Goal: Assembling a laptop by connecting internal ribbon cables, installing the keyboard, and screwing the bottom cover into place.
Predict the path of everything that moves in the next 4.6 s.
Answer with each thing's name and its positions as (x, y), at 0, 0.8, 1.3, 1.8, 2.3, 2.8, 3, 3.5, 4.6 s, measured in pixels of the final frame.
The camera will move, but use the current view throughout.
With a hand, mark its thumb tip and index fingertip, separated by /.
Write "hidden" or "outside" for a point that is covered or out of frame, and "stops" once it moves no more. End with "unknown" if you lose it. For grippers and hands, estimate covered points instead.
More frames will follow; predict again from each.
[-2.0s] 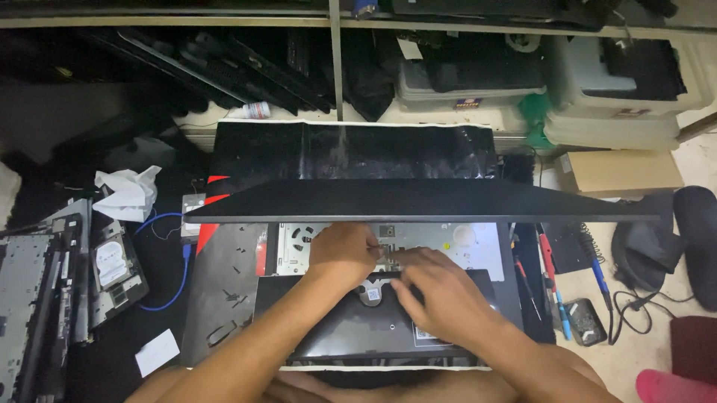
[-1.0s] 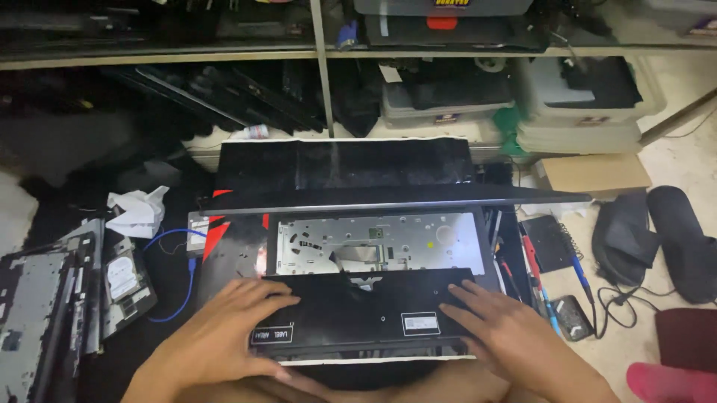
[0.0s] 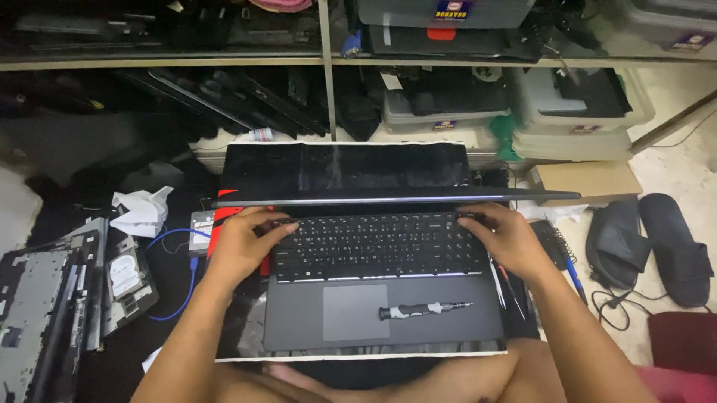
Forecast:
left hand: (294, 232)/(289, 221) (298, 229)/(292, 217) (298, 232)/(292, 219) (296, 244)/(289, 226) (293, 265)/(284, 262) (296, 261)/(291, 253) (315, 254)/(298, 231) (317, 250)/(313, 227) (274, 242)/(264, 233)
right hand: (463, 225)/(461, 211) (465, 225)/(462, 212) (456, 240)/(457, 212) (457, 247)/(461, 233) (466, 270)/(465, 260) (398, 246)/(398, 223) (390, 245)/(395, 228) (346, 262)/(338, 231) (479, 235)/(481, 240)

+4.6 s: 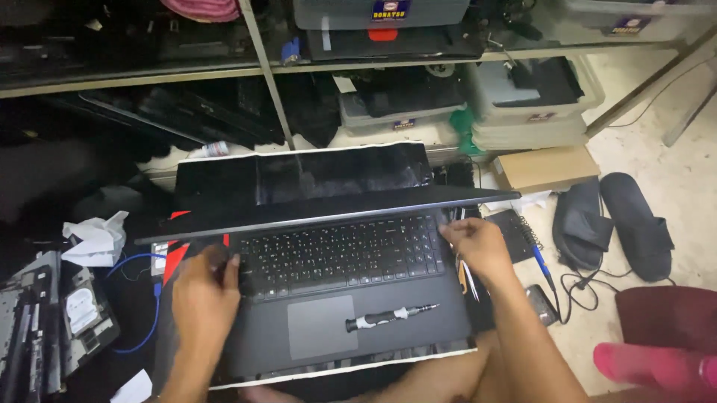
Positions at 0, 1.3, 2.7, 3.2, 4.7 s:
black Dell laptop: (343, 285) (343, 285) (343, 285) (345, 298) (353, 272)
black and white precision screwdriver: (389, 317) (389, 317) (516, 291) (566, 196) (530, 301)
left hand: (231, 264)/(220, 255) (280, 275)/(284, 249) (266, 283)/(265, 281) (133, 254)/(139, 250) (210, 386)/(211, 367)
right hand: (445, 233)/(448, 237) (388, 256)/(387, 233) (497, 279)/(519, 269) (532, 184)/(513, 193) (504, 318)/(501, 304)

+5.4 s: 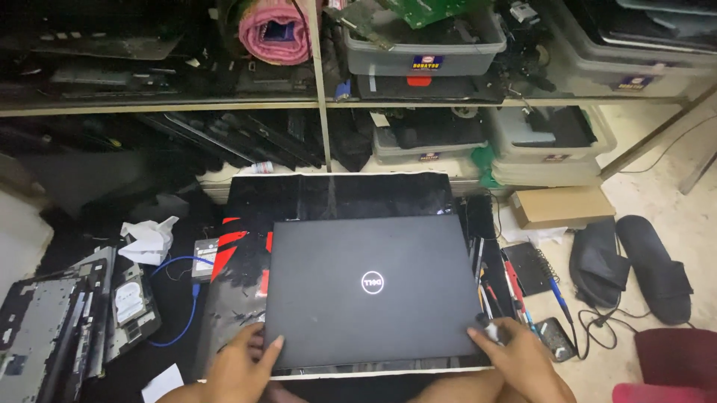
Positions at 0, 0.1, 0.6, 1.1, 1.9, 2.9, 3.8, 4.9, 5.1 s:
black Dell laptop: (372, 289) (373, 287) (372, 275) (397, 282) (419, 312) (413, 323) (392, 315) (379, 261) (379, 261)
black and white precision screwdriver: (493, 331) (484, 326) (509, 307) (559, 343) (568, 347) outside hidden (450, 325) (449, 320)
left hand: (277, 347)/(261, 331) (286, 336)/(264, 327) (277, 291)/(273, 306) (280, 340)/(273, 304) (284, 332)/(272, 316) (333, 349)/(339, 317) (250, 389)/(259, 368) (287, 268)/(282, 261) (288, 268)/(277, 260)
right hand: (473, 334)/(493, 330) (470, 334)/(491, 330) (480, 312)/(477, 309) (517, 354)/(510, 312) (518, 341)/(532, 325) (532, 355)/(526, 341) (499, 340)/(468, 319) (439, 305)/(425, 331) (434, 309)/(409, 337)

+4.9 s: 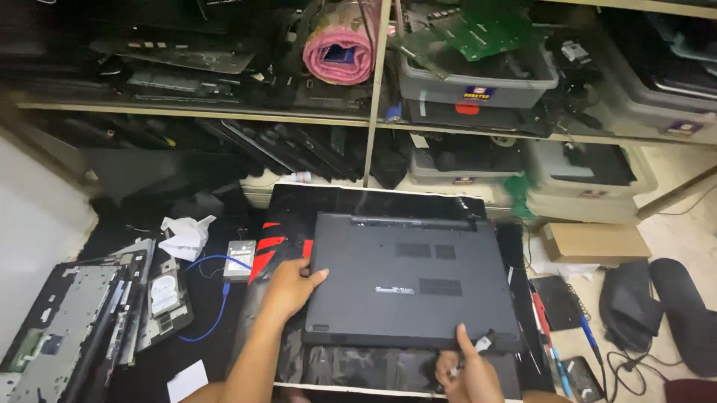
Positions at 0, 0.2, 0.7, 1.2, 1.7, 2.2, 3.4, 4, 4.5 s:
black and white precision screwdriver: (476, 349) (475, 345) (438, 340) (431, 267) (352, 88) (342, 89) (396, 229) (406, 254) (395, 263)
left hand: (322, 277)/(317, 269) (322, 277)/(311, 268) (323, 264)/(309, 280) (317, 242)/(317, 237) (321, 231)/(323, 223) (314, 227)/(320, 218) (332, 244)/(336, 235) (353, 272)/(352, 263) (366, 292)/(362, 287)
right hand: (466, 328)/(451, 353) (461, 332)/(433, 358) (444, 354)/(439, 347) (419, 280)/(430, 265) (348, 93)/(359, 66) (341, 97)/(349, 70) (405, 237)/(440, 198) (411, 267)/(445, 216) (396, 278)/(413, 228)

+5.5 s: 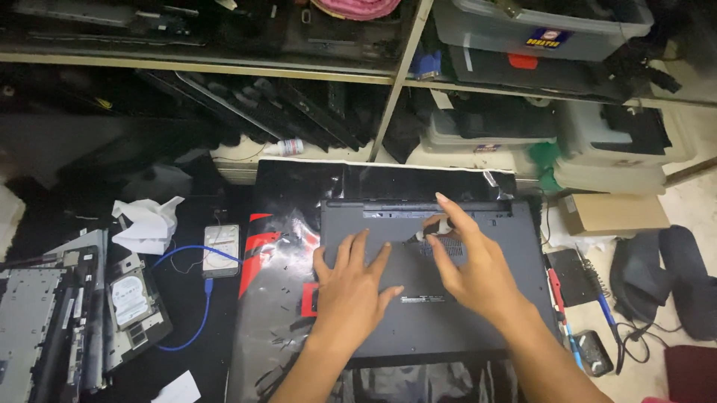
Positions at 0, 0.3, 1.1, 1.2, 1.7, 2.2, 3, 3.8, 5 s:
black and white precision screwdriver: (431, 228) (459, 225) (605, 219) (613, 226) (605, 266) (593, 272) (584, 280) (579, 269) (585, 270)
left hand: (397, 290)/(384, 246) (398, 288)/(385, 246) (412, 298)/(389, 245) stops
right hand: (433, 245)/(441, 196) (459, 236)/(484, 189) (594, 228)/(667, 194) (606, 236)/(684, 201) (592, 284)/(646, 249) (584, 284)/(630, 247) (589, 298)/(599, 283) (583, 274)/(604, 277) (591, 290)/(580, 259)

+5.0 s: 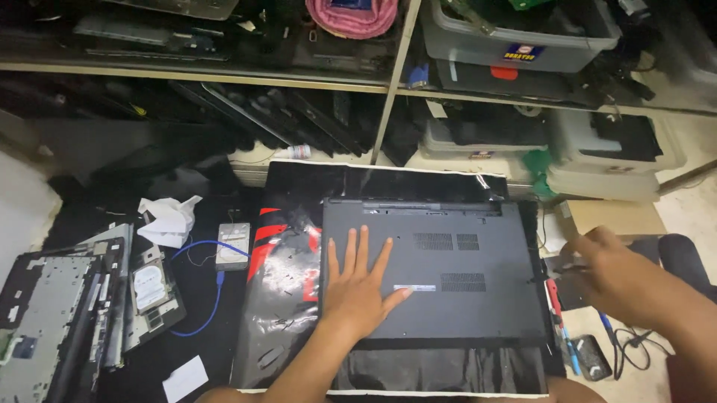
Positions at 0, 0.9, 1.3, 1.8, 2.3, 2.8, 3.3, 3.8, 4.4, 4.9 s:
black and white precision screwdriver: (574, 264) (572, 268) (572, 267) (447, 131) (341, 56) (343, 55) (346, 51) (347, 59) (405, 232) (408, 280)
left hand: (407, 289)/(385, 241) (408, 287)/(387, 241) (408, 288)/(385, 241) (408, 291)/(385, 242) (403, 294)/(378, 240) (401, 296)/(382, 246) (401, 295)/(382, 246) (400, 295)/(382, 247) (337, 233)/(340, 219) (377, 274)/(379, 267)
right hand: (579, 283)/(569, 255) (582, 282)/(568, 273) (584, 284)/(573, 279) (473, 150)/(464, 123) (358, 70)/(353, 55) (361, 69)/(356, 54) (364, 65)/(359, 49) (369, 75)/(362, 53) (424, 253)/(418, 233) (426, 300)/(420, 284)

